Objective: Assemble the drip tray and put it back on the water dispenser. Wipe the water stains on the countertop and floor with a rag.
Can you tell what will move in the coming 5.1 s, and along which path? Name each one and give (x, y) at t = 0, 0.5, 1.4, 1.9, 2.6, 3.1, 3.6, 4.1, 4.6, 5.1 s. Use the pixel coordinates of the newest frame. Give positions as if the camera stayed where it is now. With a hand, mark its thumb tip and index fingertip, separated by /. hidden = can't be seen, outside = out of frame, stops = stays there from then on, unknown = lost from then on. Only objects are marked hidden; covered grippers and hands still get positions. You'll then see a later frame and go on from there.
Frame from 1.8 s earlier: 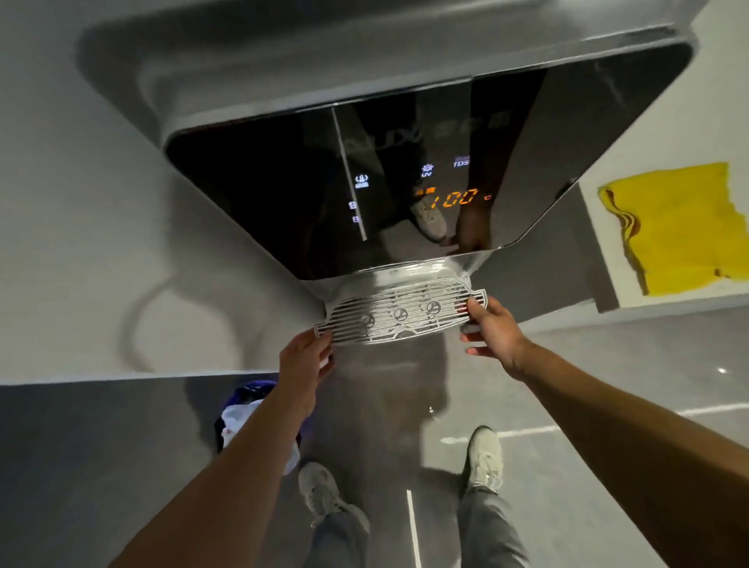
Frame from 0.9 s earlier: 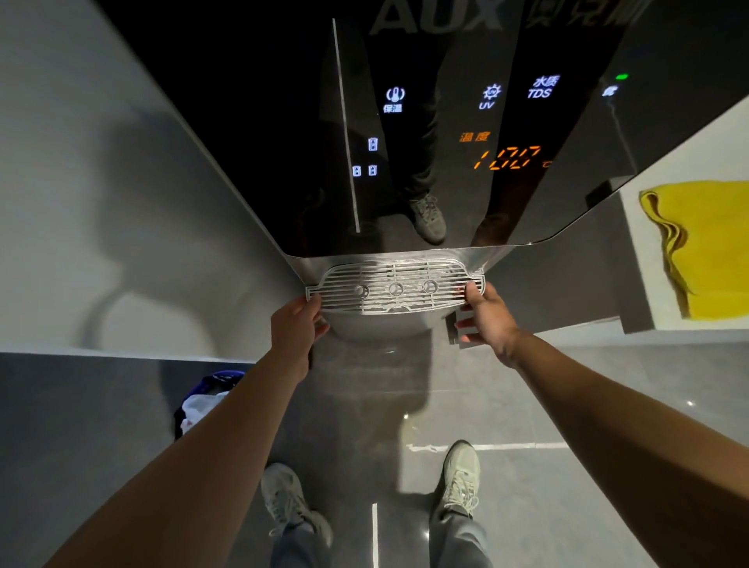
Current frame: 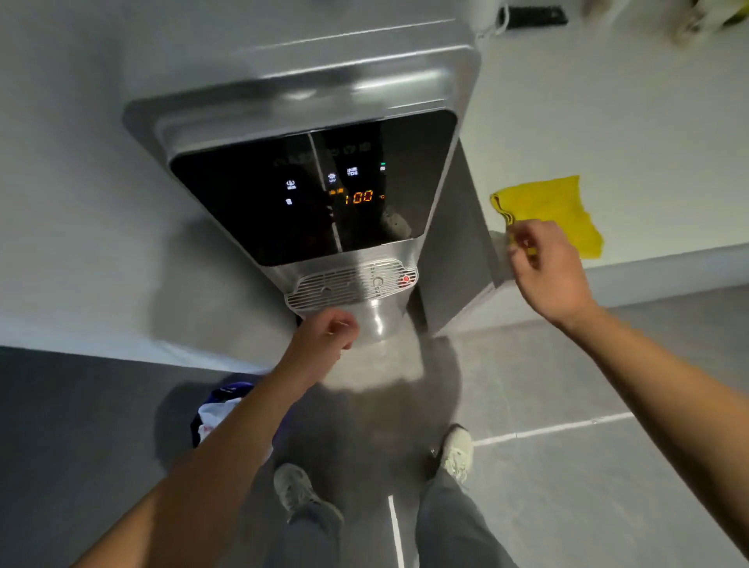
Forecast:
yellow rag: (552, 211) (565, 251) outside outside outside outside outside outside (747, 105) (745, 180)
left hand: (358, 328)/(357, 327) (534, 274)/(526, 254) (709, 160)/(692, 140) (711, 159)/(689, 133) (703, 163)/(692, 130) (704, 162)/(692, 129) (706, 160)/(694, 129) (706, 148)/(691, 130) (702, 152)/(687, 131) (711, 130)/(694, 131)
right hand: (514, 246)/(510, 235) (570, 243)/(582, 248) outside outside outside outside outside (737, 177)/outside (740, 93)/(744, 70) outside/(738, 164)

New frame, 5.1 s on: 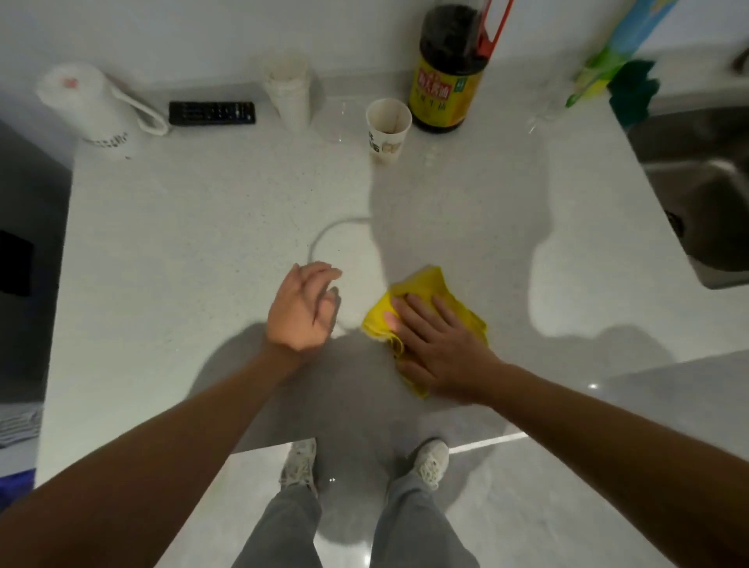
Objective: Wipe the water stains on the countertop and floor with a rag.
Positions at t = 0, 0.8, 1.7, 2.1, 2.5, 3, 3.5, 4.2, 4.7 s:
yellow rag: (424, 322) (386, 388) (344, 370) (352, 444) (411, 563) outside outside (229, 504) (235, 481)
left hand: (330, 291)/(335, 280) (233, 368)/(241, 325) (230, 368)/(240, 328) (226, 371)/(235, 331) (199, 454)/(211, 447) outside outside (127, 531)/(128, 516) (145, 512)/(139, 495)
right hand: (401, 360)/(393, 315) (348, 407)/(370, 357) (303, 391)/(321, 344) (349, 436)/(368, 405) (427, 503)/(416, 519) outside outside (222, 492)/(231, 497) (229, 488)/(242, 470)

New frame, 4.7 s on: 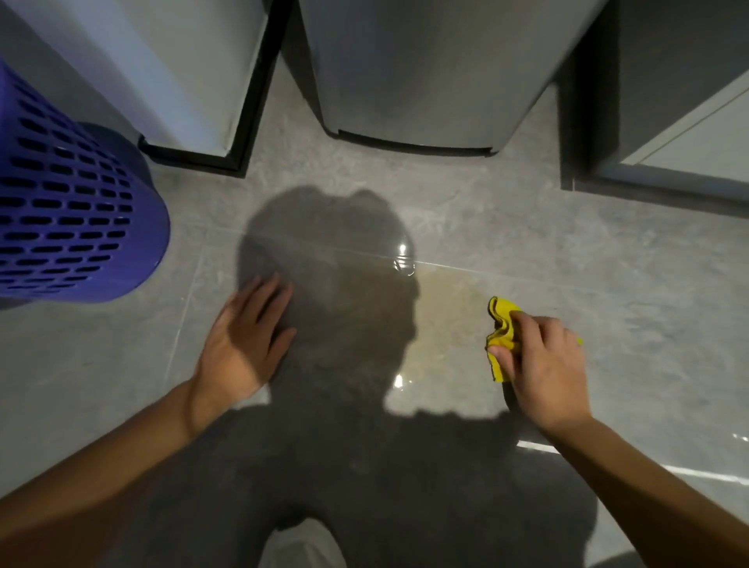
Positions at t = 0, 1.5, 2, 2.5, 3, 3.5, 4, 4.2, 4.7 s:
yellow rag: (508, 337) (434, 288) (410, 342) (376, 250) (396, 284) (341, 342) (361, 339) (313, 306) (353, 338)
left hand: (291, 325)/(283, 288) (293, 335)/(284, 288) (291, 334)/(285, 287) (233, 359)/(229, 319) (256, 389)/(225, 321) (247, 398)/(225, 321) (360, 364)/(381, 345) (322, 336)/(328, 294) (380, 376)/(363, 319)
right hand: (497, 344)/(521, 320) (412, 330)/(409, 275) (357, 351)/(402, 311) (356, 294)/(350, 240) (348, 305)/(379, 256) (334, 386)/(308, 335) (473, 388)/(495, 316) (474, 386)/(497, 315) (500, 416)/(544, 322)

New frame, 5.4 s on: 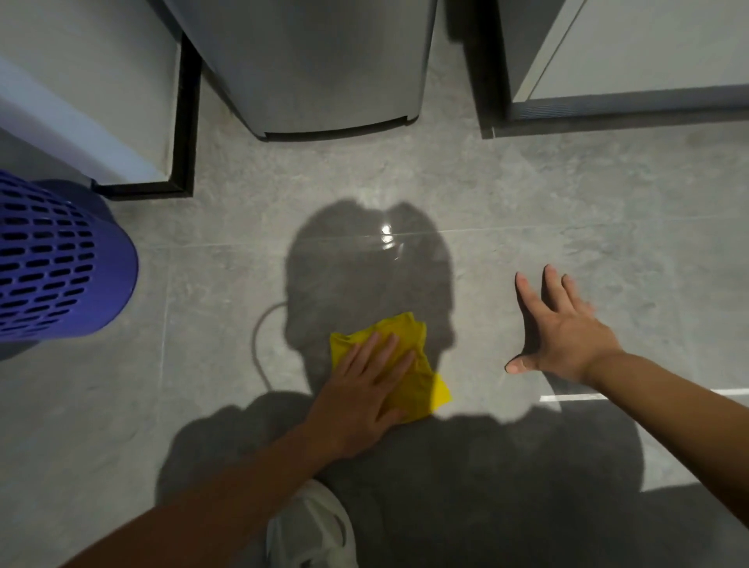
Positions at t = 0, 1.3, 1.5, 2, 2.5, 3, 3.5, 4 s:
yellow rag: (390, 365) (301, 351) (207, 378) hidden hidden hidden hidden hidden
left hand: (405, 410)/(409, 353) (281, 355)/(290, 342) (204, 365)/(206, 374) unknown
right hand: (502, 369)/(523, 270) (494, 377)/(484, 358) (514, 389)/(502, 378) unknown

